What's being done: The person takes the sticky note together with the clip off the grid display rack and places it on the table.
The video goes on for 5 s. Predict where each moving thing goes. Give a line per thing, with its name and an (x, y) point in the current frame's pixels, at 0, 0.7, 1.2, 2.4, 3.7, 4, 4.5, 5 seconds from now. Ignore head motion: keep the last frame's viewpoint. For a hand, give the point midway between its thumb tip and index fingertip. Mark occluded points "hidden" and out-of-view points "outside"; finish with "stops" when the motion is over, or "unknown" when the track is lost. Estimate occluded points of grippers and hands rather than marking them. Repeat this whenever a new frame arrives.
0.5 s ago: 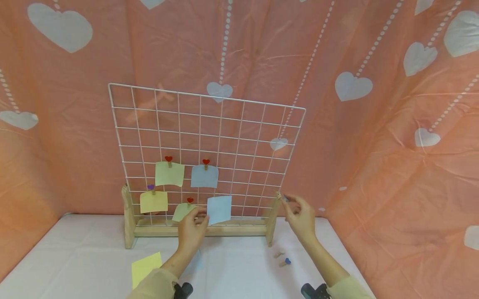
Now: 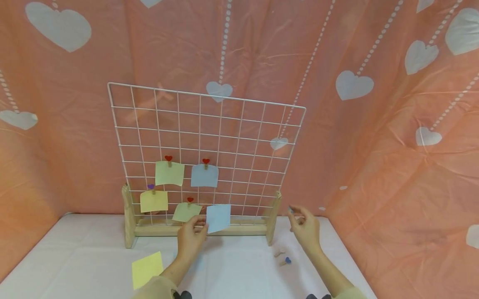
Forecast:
light blue sticky note: (219, 218) (218, 229) (218, 236) (222, 251) stops
wooden clip with pale blue heart: (290, 210) (295, 227) (297, 239) (299, 256) (299, 262) stops
left hand: (204, 223) (205, 234) (204, 241) (207, 253) (197, 247) (191, 243) (184, 240) (181, 233)
right hand: (286, 210) (292, 226) (295, 237) (300, 254) (300, 252) (288, 240) (270, 228) (255, 217)

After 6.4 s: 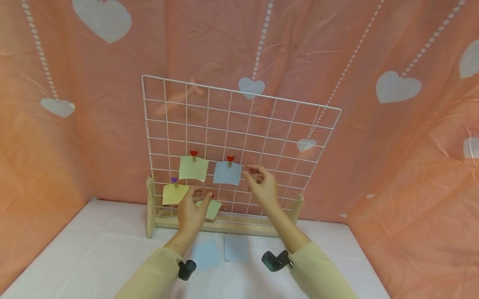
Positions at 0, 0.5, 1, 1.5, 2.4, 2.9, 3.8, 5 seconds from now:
light blue sticky note: (228, 173) (228, 173) (228, 173) (228, 173) (227, 175) (222, 181) (209, 205) (183, 242)
wooden clip with red heart: (231, 160) (231, 160) (231, 160) (230, 161) (232, 162) (239, 164) (263, 193) (283, 236)
left hand: (205, 191) (209, 181) (211, 177) (215, 175) (214, 178) (208, 185) (195, 210) (166, 248)
right hand: (241, 171) (232, 162) (228, 159) (227, 158) (229, 158) (237, 163) (261, 193) (281, 235)

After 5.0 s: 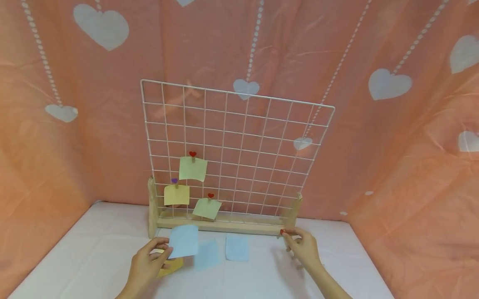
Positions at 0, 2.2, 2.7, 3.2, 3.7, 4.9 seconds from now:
light blue sticky note: (183, 241) (181, 288) stops
wooden clip with red heart: (281, 233) (285, 256) stops
left hand: (168, 247) (162, 293) (159, 274) (166, 243) (175, 226) (192, 210)
right hand: (280, 233) (285, 252) (276, 240) (254, 223) (236, 212) (210, 199)

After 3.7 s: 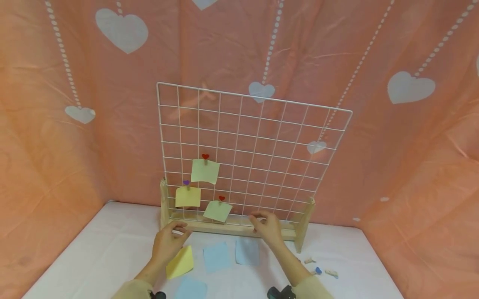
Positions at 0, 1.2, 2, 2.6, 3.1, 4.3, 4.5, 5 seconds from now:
light green sticky note: (218, 211) (218, 211) (216, 211) (215, 212) (214, 217) (212, 233) (213, 237) (216, 254)
wooden clip with red heart: (222, 200) (222, 200) (221, 200) (222, 200) (230, 202) (248, 219) (253, 222) (265, 231)
left hand: (186, 228) (203, 212) (207, 210) (206, 212) (200, 216) (200, 235) (201, 238) (203, 252)
right hand: (247, 216) (221, 201) (218, 200) (219, 200) (227, 201) (245, 219) (250, 222) (262, 230)

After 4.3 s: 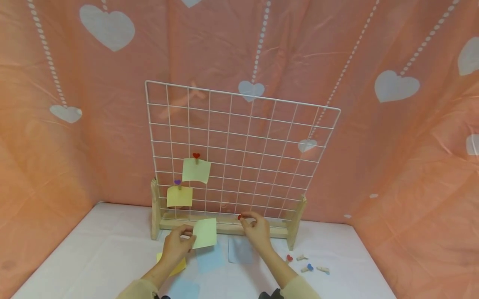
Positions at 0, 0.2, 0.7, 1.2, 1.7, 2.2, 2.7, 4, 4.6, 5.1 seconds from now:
light green sticky note: (204, 233) (205, 236) (208, 254) (213, 271) (218, 280) (222, 285) (228, 289) (221, 287) stops
wooden clip with red heart: (240, 218) (245, 221) (257, 230) (268, 240) (272, 246) (274, 249) (274, 251) hidden (270, 255) (270, 255)
left hand: (192, 235) (192, 238) (194, 252) (202, 266) (208, 274) (212, 282) (218, 288) (192, 253) (180, 232) (178, 219)
right hand: (238, 218) (242, 221) (254, 229) (266, 238) (270, 243) (273, 247) (273, 249) (251, 227) (236, 209) (227, 196)

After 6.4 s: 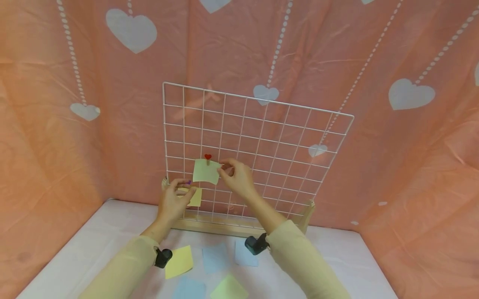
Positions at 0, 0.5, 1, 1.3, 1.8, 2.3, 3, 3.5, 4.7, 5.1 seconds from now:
light green sticky note: (207, 171) (207, 171) (206, 172) (206, 172) (206, 174) (206, 182) (223, 198) (236, 212) (255, 233) (260, 240)
wooden clip with red heart: (208, 159) (208, 159) (208, 157) (208, 158) (211, 158) (226, 164) (250, 181) (265, 194) (285, 221) (289, 227)
left hand: (190, 185) (191, 177) (193, 175) (193, 176) (191, 180) (191, 188) (207, 201) (221, 213) (239, 232) (244, 237)
right hand: (216, 166) (206, 159) (206, 156) (206, 157) (210, 158) (223, 166) (248, 182) (263, 195) (284, 221) (288, 227)

